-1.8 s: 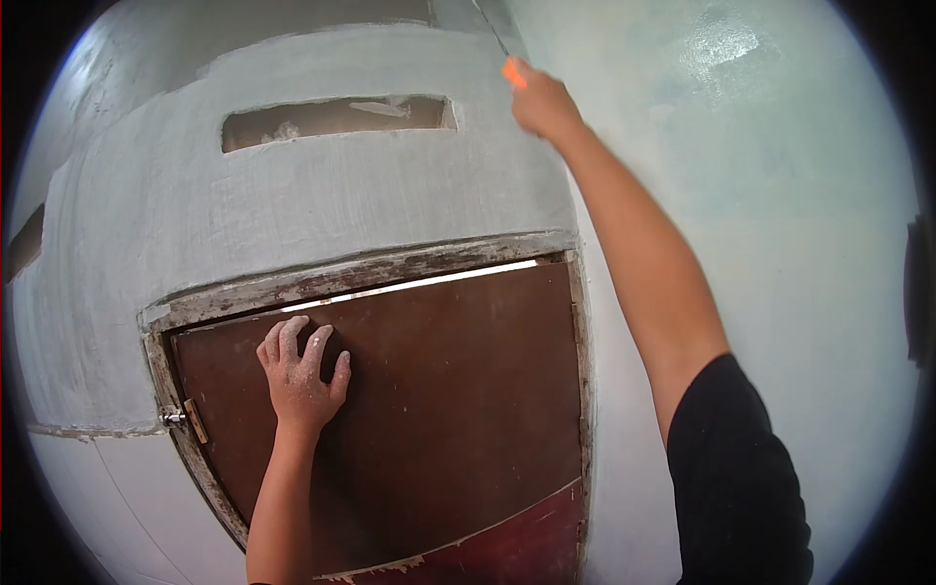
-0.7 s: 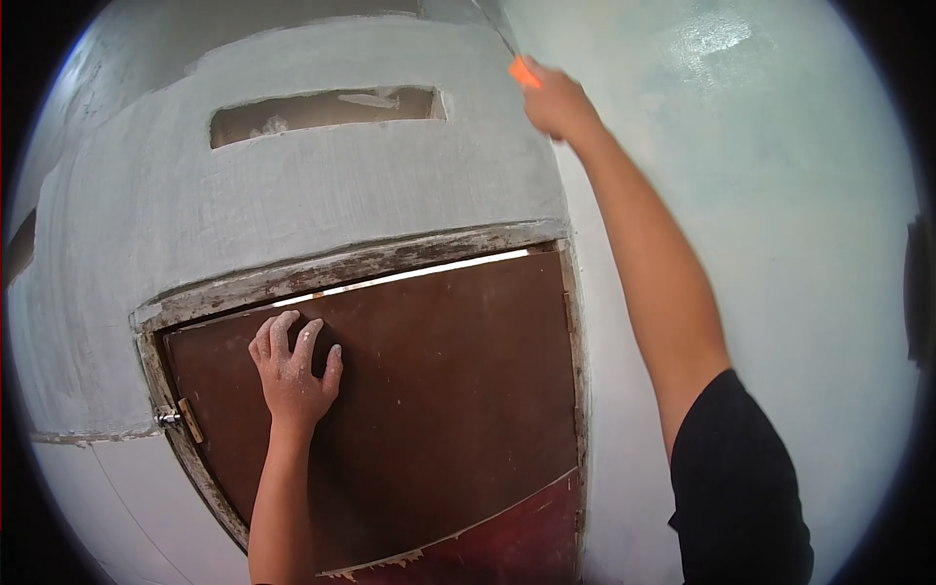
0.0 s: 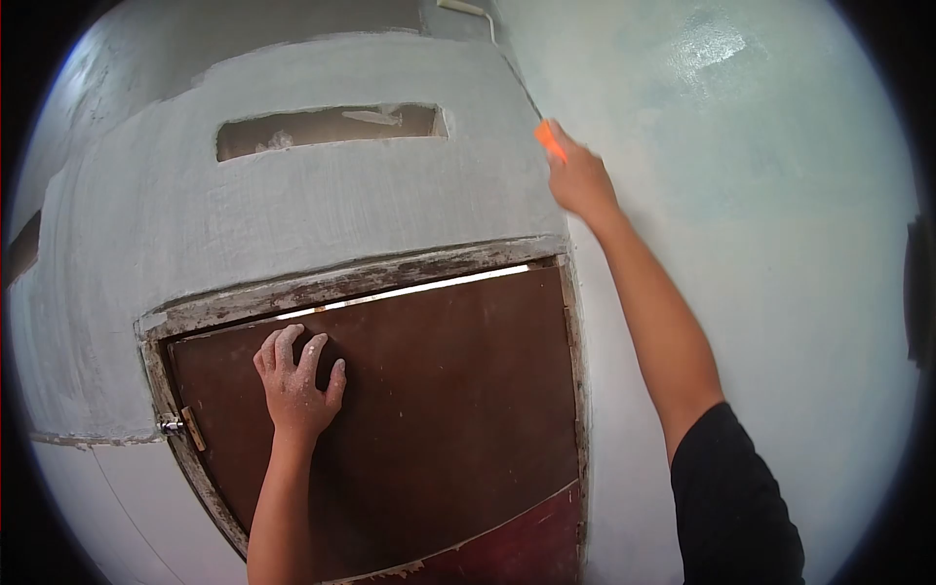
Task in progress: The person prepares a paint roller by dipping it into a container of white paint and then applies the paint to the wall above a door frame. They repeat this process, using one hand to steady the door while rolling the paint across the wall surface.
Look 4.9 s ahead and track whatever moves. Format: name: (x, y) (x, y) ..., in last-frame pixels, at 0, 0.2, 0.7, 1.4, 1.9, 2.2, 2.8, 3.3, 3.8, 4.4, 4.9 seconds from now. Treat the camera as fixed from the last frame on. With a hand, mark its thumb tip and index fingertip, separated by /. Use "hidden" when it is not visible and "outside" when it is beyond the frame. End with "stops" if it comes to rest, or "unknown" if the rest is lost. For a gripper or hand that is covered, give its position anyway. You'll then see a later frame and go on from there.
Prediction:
long paint roller with orange handle: (519, 82) (505, 36) (536, 121) (527, 59) (560, 153) (583, 282) (586, 424) (555, 523) outside hidden hidden
right hand: (555, 157)/(554, 121) (537, 99)/(532, 66) (572, 216)/(576, 176) (556, 119)/(552, 86) (598, 279)/(606, 238) (608, 466)/(627, 425) (622, 584)/(641, 556) outside unknown

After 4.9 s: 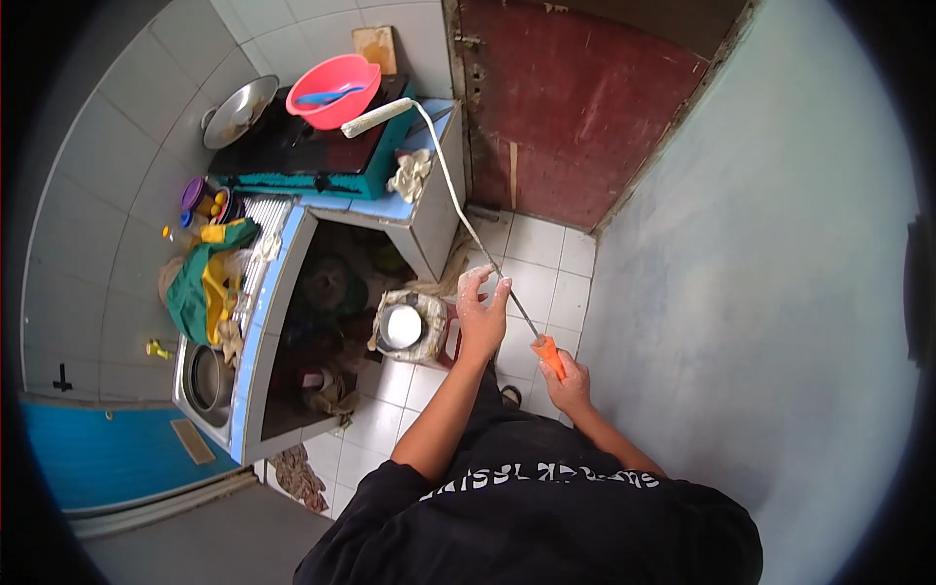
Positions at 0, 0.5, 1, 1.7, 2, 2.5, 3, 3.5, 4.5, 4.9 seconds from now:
long paint roller with orange handle: (478, 243) (456, 334) (430, 376) (414, 378) (415, 378) (406, 377) (403, 374) (397, 369) (418, 390) (426, 366)
left hand: (506, 280)/(494, 267) (480, 351)/(468, 345) (451, 383)/(448, 379) (434, 384)/(434, 383) (434, 381)/(433, 381) (426, 378)/(428, 383) (423, 376)/(423, 380) (418, 370)/(419, 377) (429, 392)/(432, 394) (435, 381)/(435, 388)
right hand: (542, 363)/(551, 353) (528, 420)/(540, 409) (467, 447)/(480, 435) (432, 438)/(443, 424) (433, 434)/(440, 425) (427, 433)/(432, 418) (414, 423)/(424, 417) (409, 418)/(417, 407) (472, 467)/(465, 469) (485, 475)/(474, 476)

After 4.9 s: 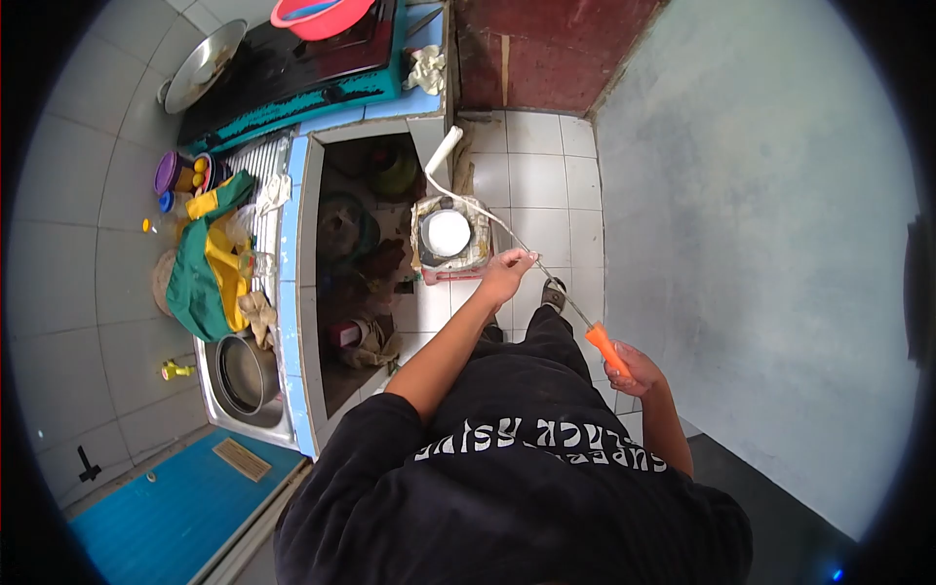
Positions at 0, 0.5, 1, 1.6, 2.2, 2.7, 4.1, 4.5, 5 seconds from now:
long paint roller with orange handle: (521, 244) (596, 114) (710, 8) hidden hidden hidden hidden hidden hidden
left hand: (536, 256)/(535, 266) (614, 148)/(616, 139) (719, 61)/(716, 50) outside unknown
right hand: (617, 341)/(604, 348) (651, 287)/(627, 279) (732, 172)/(712, 155) (785, 17)/(797, 14) unknown

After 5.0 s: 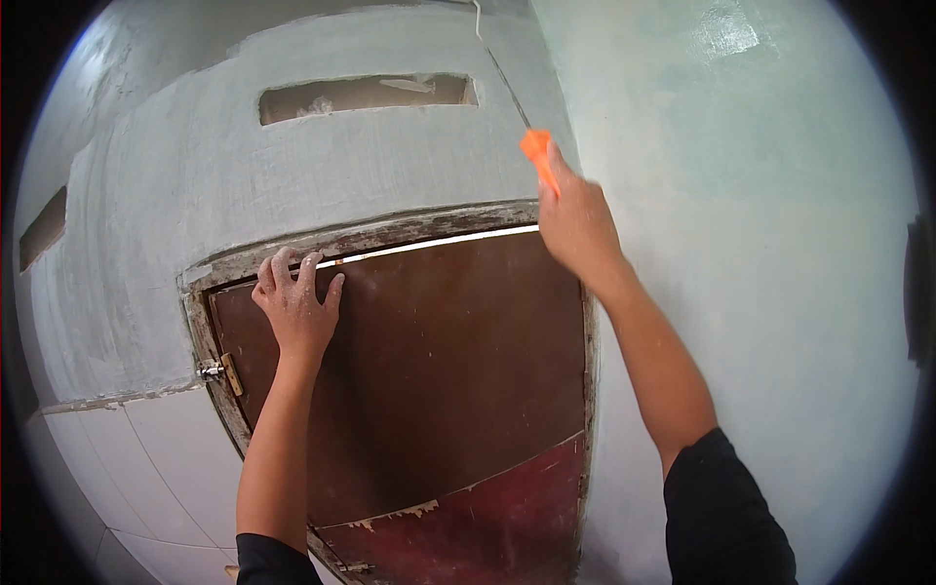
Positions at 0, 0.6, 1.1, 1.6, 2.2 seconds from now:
long paint roller with orange handle: (506, 83) (479, 33) (483, 38) (469, 36) (477, 10)
right hand: (545, 184)/(557, 145) (519, 113)/(518, 80) (528, 116)/(525, 82) (514, 113)/(511, 83) (500, 48)/(498, 27)

